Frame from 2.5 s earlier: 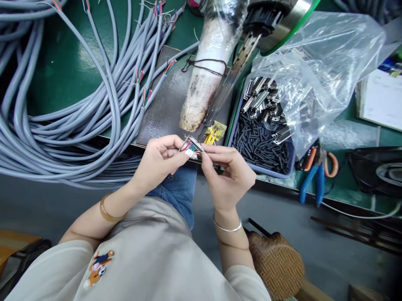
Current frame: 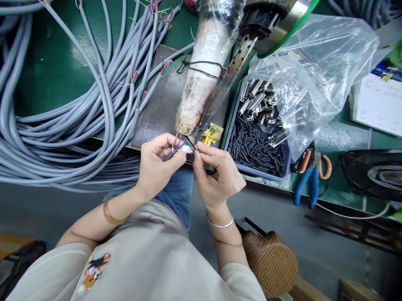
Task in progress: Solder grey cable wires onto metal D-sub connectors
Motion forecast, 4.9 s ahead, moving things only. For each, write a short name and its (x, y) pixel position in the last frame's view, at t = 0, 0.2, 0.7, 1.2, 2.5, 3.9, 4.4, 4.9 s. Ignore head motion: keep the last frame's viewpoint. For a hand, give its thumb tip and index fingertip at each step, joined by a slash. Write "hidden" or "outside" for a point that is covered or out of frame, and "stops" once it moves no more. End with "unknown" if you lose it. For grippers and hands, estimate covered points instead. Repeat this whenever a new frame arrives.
metal D-sub connector: (192, 144) (190, 143) (192, 143) (190, 143) (191, 144) (192, 148) (201, 174) (195, 172)
grey cable with coloured wires: (173, 150) (173, 151) (173, 150) (174, 149) (172, 151) (173, 156) (182, 175) (179, 181)
thin solder wire: hidden hidden hidden hidden hidden (205, 141) (221, 150) (208, 145)
left hand: (196, 149)/(182, 153) (194, 152)/(184, 153) (189, 150)/(182, 153) (193, 153)/(184, 155) (186, 150)/(183, 152) (192, 158)/(185, 158) (193, 185)/(189, 172) (189, 193)/(182, 185)
right hand: (195, 154)/(196, 159) (195, 155)/(196, 158) (194, 154)/(196, 155) (199, 155)/(199, 156) (197, 158)/(200, 160) (197, 163)/(199, 165) (201, 176)/(205, 185) (205, 178)/(211, 185)

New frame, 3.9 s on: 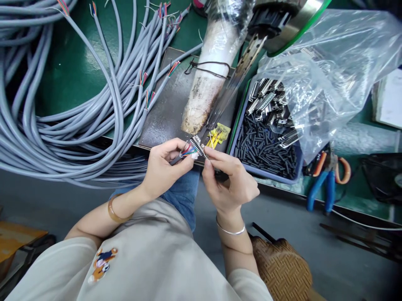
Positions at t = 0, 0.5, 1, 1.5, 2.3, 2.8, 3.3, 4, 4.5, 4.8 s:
metal D-sub connector: (199, 147) (207, 173) (202, 171) (203, 176) (203, 176) (203, 175) (202, 171) (197, 170) (193, 158) (196, 160)
grey cable with coloured wires: (180, 156) (188, 174) (185, 180) (183, 174) (182, 176) (182, 174) (183, 175) (183, 177) (181, 165) (181, 168)
thin solder wire: (212, 140) (229, 150) (215, 144) (228, 146) (212, 147) (215, 146) (222, 146) (220, 152) (209, 150) (221, 151)
left hand: (199, 157)/(191, 158) (199, 184)/(195, 172) (195, 192)/(188, 184) (191, 179)/(180, 172) (195, 179)/(182, 172) (194, 178)/(182, 171) (194, 178)/(182, 170) (196, 182)/(185, 177) (192, 169)/(181, 165) (199, 176)/(185, 169)
right hand: (204, 162)/(206, 165) (208, 176)/(211, 185) (212, 177)/(218, 185) (220, 187)/(226, 191) (207, 174)/(213, 180) (207, 173)/(213, 179) (211, 170)/(216, 177) (204, 174)/(207, 182) (203, 171)/(201, 172) (199, 176)/(197, 181)

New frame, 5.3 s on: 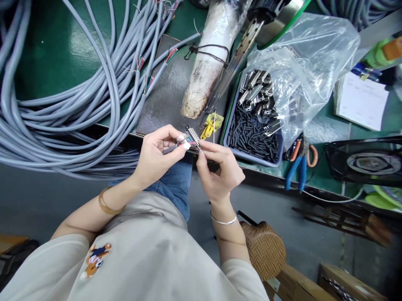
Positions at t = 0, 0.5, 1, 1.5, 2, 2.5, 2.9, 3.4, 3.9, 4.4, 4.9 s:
metal D-sub connector: (194, 138) (198, 129) (200, 128) (199, 128) (196, 131) (196, 166) (221, 146) (209, 162) (210, 167) (206, 161) (202, 156)
grey cable with coloured wires: (177, 145) (179, 137) (181, 134) (181, 136) (179, 138) (179, 167) (178, 149) (187, 158) (191, 162) (189, 164) (184, 155)
thin solder wire: (214, 128) (215, 121) (215, 121) (214, 121) (214, 121) (230, 121) (241, 121) (254, 121) (218, 128) (217, 136) (221, 139)
small black sleeve tube: hidden hidden hidden hidden hidden hidden (254, 124) (237, 135) (210, 154) (196, 158) hidden
left hand: (191, 147)/(183, 146) (188, 139)/(188, 140) (190, 137)/(188, 139) (191, 138)/(191, 140) (191, 141)/(186, 141) (186, 170)/(183, 163) (185, 154)/(176, 139) (196, 164)/(187, 155) (200, 169)/(191, 161) (198, 176)/(191, 160) (194, 156)/(185, 156)
right hand: (199, 153)/(200, 156) (202, 145)/(204, 148) (203, 141)/(206, 146) (200, 141)/(203, 141) (200, 145)/(202, 149) unknown

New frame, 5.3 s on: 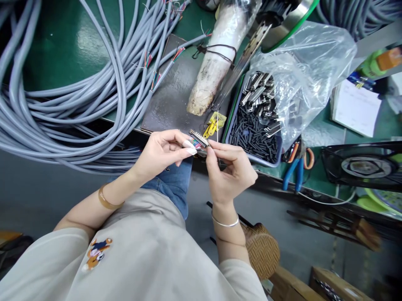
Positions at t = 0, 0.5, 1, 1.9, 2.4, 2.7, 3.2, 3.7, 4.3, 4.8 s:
metal D-sub connector: (200, 139) (199, 127) (204, 124) (206, 125) (204, 124) (201, 126) (200, 129) (198, 128) (201, 124) (201, 124)
grey cable with coloured wires: (187, 146) (183, 137) (185, 131) (186, 131) (186, 131) (185, 130) (185, 133) (185, 134) (187, 131) (186, 129)
thin solder wire: (217, 128) (217, 121) hidden hidden hidden hidden hidden (232, 121) hidden hidden
left hand: (200, 152)/(189, 150) (199, 137)/(189, 138) (203, 127)/(193, 131) (206, 129)/(194, 131) (205, 128)/(192, 132) (205, 131)/(190, 133) (198, 136)/(186, 138) (196, 137)/(186, 137) (198, 130)/(191, 131) (200, 127)/(190, 130)
right hand: (208, 149)/(210, 153) (207, 145)/(207, 150) (208, 136)/(209, 141) (205, 137)/(208, 143) (203, 133)/(205, 135) (200, 138)/(203, 140) (208, 144)/(208, 144) (235, 160)/(227, 141) (207, 135)/(206, 136) (206, 134)/(207, 135)

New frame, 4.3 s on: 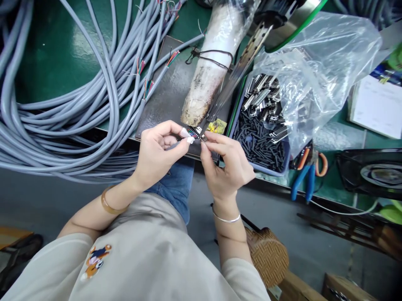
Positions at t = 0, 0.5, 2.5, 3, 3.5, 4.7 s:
metal D-sub connector: (197, 134) (196, 134) (196, 149) (194, 139) (199, 137) hidden
grey cable with coloured wires: (181, 141) (181, 140) (180, 159) (179, 144) (182, 140) (135, 177)
left hand: (193, 141)/(186, 142) (195, 138)/(185, 140) (186, 161)/(187, 164) (193, 145)/(181, 145) (194, 141)/(184, 142) (150, 125)/(148, 117)

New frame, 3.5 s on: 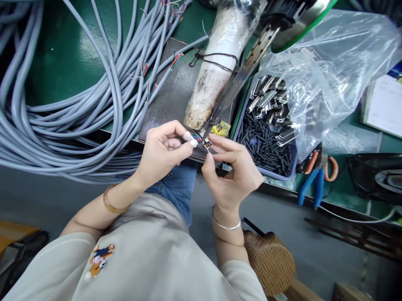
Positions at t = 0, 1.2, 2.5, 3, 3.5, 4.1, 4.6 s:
grey cable with coloured wires: (185, 143) (138, 179) hidden hidden hidden hidden hidden
thin solder wire: hidden (260, 162) (225, 128) (223, 129) (220, 134) (221, 128) (223, 128)
left hand: (198, 144)/(187, 144) (154, 127)/(152, 119) (201, 176)/(185, 170) (202, 180)/(186, 172) (197, 166)/(184, 173) (192, 169)/(180, 174) (193, 169)/(182, 175)
right hand: (206, 154)/(208, 159) (259, 227)/(243, 199) (195, 162)/(193, 163) (198, 164)/(193, 164) (206, 164)/(199, 165) (195, 158)/(192, 161) (195, 161)/(193, 164)

